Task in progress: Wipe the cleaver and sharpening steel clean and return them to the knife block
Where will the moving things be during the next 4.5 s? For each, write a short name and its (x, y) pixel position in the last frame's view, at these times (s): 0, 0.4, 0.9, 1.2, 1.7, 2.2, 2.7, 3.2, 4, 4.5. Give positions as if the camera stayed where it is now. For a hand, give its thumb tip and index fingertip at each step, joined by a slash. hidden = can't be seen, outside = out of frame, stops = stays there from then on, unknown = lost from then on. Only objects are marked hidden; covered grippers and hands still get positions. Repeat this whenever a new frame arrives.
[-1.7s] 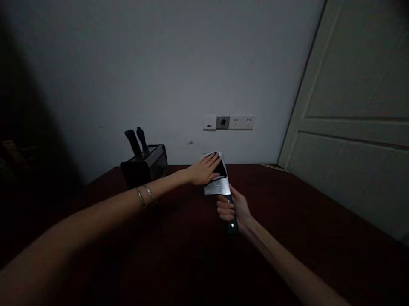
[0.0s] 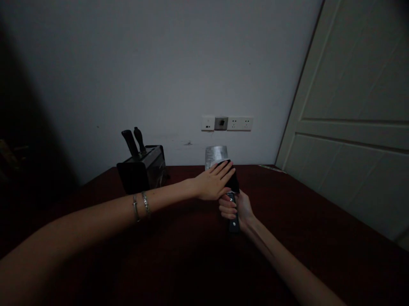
steel cleaver with black handle: (224, 180) (218, 188) (221, 185) (217, 189) (217, 187) (219, 185) (219, 185) (221, 185) (221, 185) (220, 180)
black and white cleaning cloth: (226, 176) (211, 154) (213, 171) (209, 159) (213, 159) (212, 158) (213, 161) (219, 160) (223, 160) (200, 154)
left hand: (232, 192)/(236, 172) (216, 162)/(214, 147) (218, 183)/(221, 163) (212, 167)/(212, 152) (218, 169)/(220, 154) (219, 169)/(216, 152) (219, 170)/(213, 152) (224, 174)/(221, 153) (226, 175)/(226, 153) (200, 162)/(198, 147)
right hand: (230, 187)/(233, 200) (225, 185)/(227, 205) (228, 184)/(230, 203) (224, 186)/(226, 206) (224, 186)/(226, 205) (227, 184)/(226, 204) (228, 184)/(227, 205) (229, 185)/(226, 205) (229, 184)/(226, 205) (230, 181)/(228, 202)

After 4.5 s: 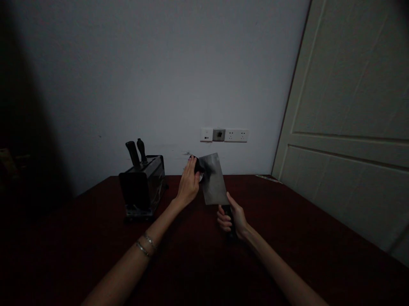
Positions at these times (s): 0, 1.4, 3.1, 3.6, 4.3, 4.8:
steel cleaver with black handle: (217, 190) (217, 181) (212, 174) (207, 176) (190, 183) (194, 184)
black and white cleaning cloth: (197, 167) (191, 223) (191, 223) (191, 223) (195, 219) (225, 192)
left hand: (198, 173)/(197, 159) (185, 189)/(190, 200) (213, 180)/(222, 191) (201, 177)/(208, 192) (181, 183)/(185, 200) (186, 187)/(187, 205)
right hand: (226, 192)/(224, 213) (225, 177)/(218, 191) (216, 178)/(206, 189) (211, 190)/(216, 201) (198, 212)/(200, 207) (231, 184)/(230, 185)

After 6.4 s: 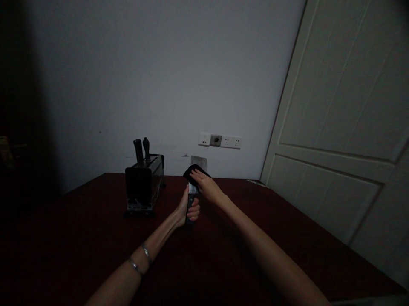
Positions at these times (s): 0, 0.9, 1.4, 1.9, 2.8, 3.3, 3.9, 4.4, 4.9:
black and white cleaning cloth: (196, 175) (202, 173) (204, 173) (205, 178) (201, 161) (197, 161) (197, 173) (195, 171) (201, 161)
right hand: (199, 182)/(189, 174) (207, 182)/(195, 172) (209, 181)/(199, 172) (210, 194)/(196, 183) (202, 187)/(190, 176) (202, 180)/(189, 170) (202, 191)/(189, 181) (200, 188)/(188, 178) (206, 173)/(196, 161)

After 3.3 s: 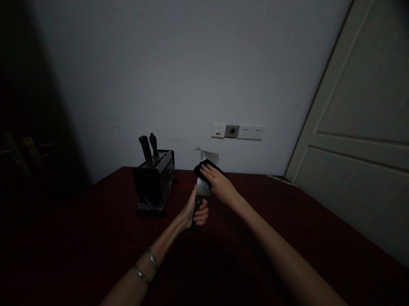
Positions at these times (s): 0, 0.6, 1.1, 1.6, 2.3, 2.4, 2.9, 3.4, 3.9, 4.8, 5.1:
steel cleaver with black handle: (204, 185) (205, 186) (204, 186) (207, 187) (206, 189) (204, 185) (208, 184) (206, 183) (213, 192) (211, 190) (213, 193)
black and white cleaning cloth: (207, 172) (209, 182) (208, 179) (215, 163) (218, 180) (211, 186) (209, 191) (207, 188) (223, 162) (218, 159) (216, 180)
left hand: (197, 186)/(199, 208) (196, 188)/(199, 209) (197, 187)/(199, 208) (199, 188)/(200, 210) (199, 188)/(200, 210) (196, 187)/(198, 208) (200, 189)/(201, 210) (199, 188)/(198, 209) (204, 191)/(203, 216) (202, 190)/(203, 214) (205, 193)/(205, 217)
right hand: (215, 181)/(199, 169) (215, 194)/(200, 183) (212, 191)/(198, 179) (220, 173)/(207, 159) (223, 191)/(210, 178) (217, 198)/(203, 186) (218, 203)/(200, 194) (212, 201)/(196, 193) (231, 171)/(215, 160) (225, 168)/(209, 156) (224, 192)/(207, 180)

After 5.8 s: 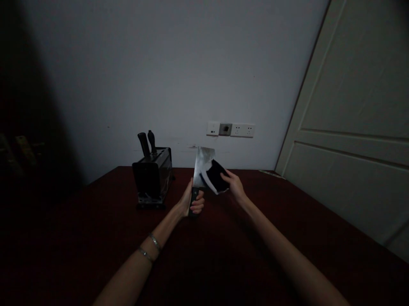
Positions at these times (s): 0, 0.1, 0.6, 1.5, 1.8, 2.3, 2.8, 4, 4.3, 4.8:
steel cleaver with black handle: (202, 177) (201, 176) (206, 178) (207, 178) (211, 176) (210, 175) (213, 176) (210, 175) (213, 178) (211, 175)
black and white cleaning cloth: (215, 177) (222, 171) (209, 180) (211, 181) (209, 181) (209, 179) (210, 180) (209, 180) (209, 181) (219, 179)
left hand: (194, 180)/(196, 199) (193, 179)/(195, 198) (206, 201)/(200, 202) (207, 202)/(200, 202) (207, 203)/(201, 203) (208, 202)/(200, 202) (210, 203)/(200, 204) (210, 196)/(200, 201) (213, 201)/(202, 204) (212, 194)/(206, 200)
right hand: (220, 175)/(214, 169) (226, 168)/(222, 165) (215, 189)/(203, 183) (212, 195)/(201, 191) (211, 194)/(199, 191) (211, 193)/(200, 189) (212, 194)/(200, 190) (210, 196)/(199, 188) (209, 197)/(199, 189) (229, 191)/(219, 174)

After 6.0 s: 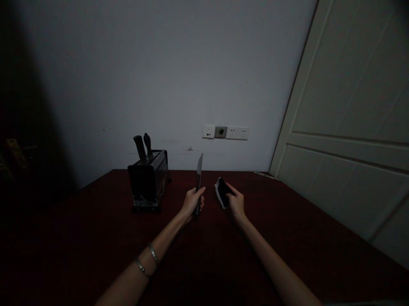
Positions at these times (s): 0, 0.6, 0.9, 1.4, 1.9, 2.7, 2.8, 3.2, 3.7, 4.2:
steel cleaver with black handle: (199, 179) (211, 184) (203, 182) (206, 179) (202, 178) (205, 180) (204, 179) (205, 180) (206, 180) (201, 178)
black and white cleaning cloth: (222, 192) (224, 192) (224, 192) (232, 179) (214, 182) (212, 181) (214, 180) (213, 181) (212, 182) (225, 188)
left hand: (206, 187)/(201, 194) (215, 197)/(210, 202) (204, 189)/(206, 196) (211, 194)/(207, 197) (212, 193)/(206, 195) (213, 194)/(208, 196) (212, 193)/(207, 196) (212, 193)/(208, 196) (213, 194)/(208, 197) (209, 190)/(204, 194)
right hand: (228, 194)/(225, 183) (229, 193)/(226, 183) (229, 192)/(227, 182) (234, 188)/(231, 173) (216, 194)/(206, 188) (216, 193)/(204, 190) (218, 192)/(206, 190) (216, 195)/(204, 189) (214, 194)/(203, 189) (235, 201)/(219, 193)

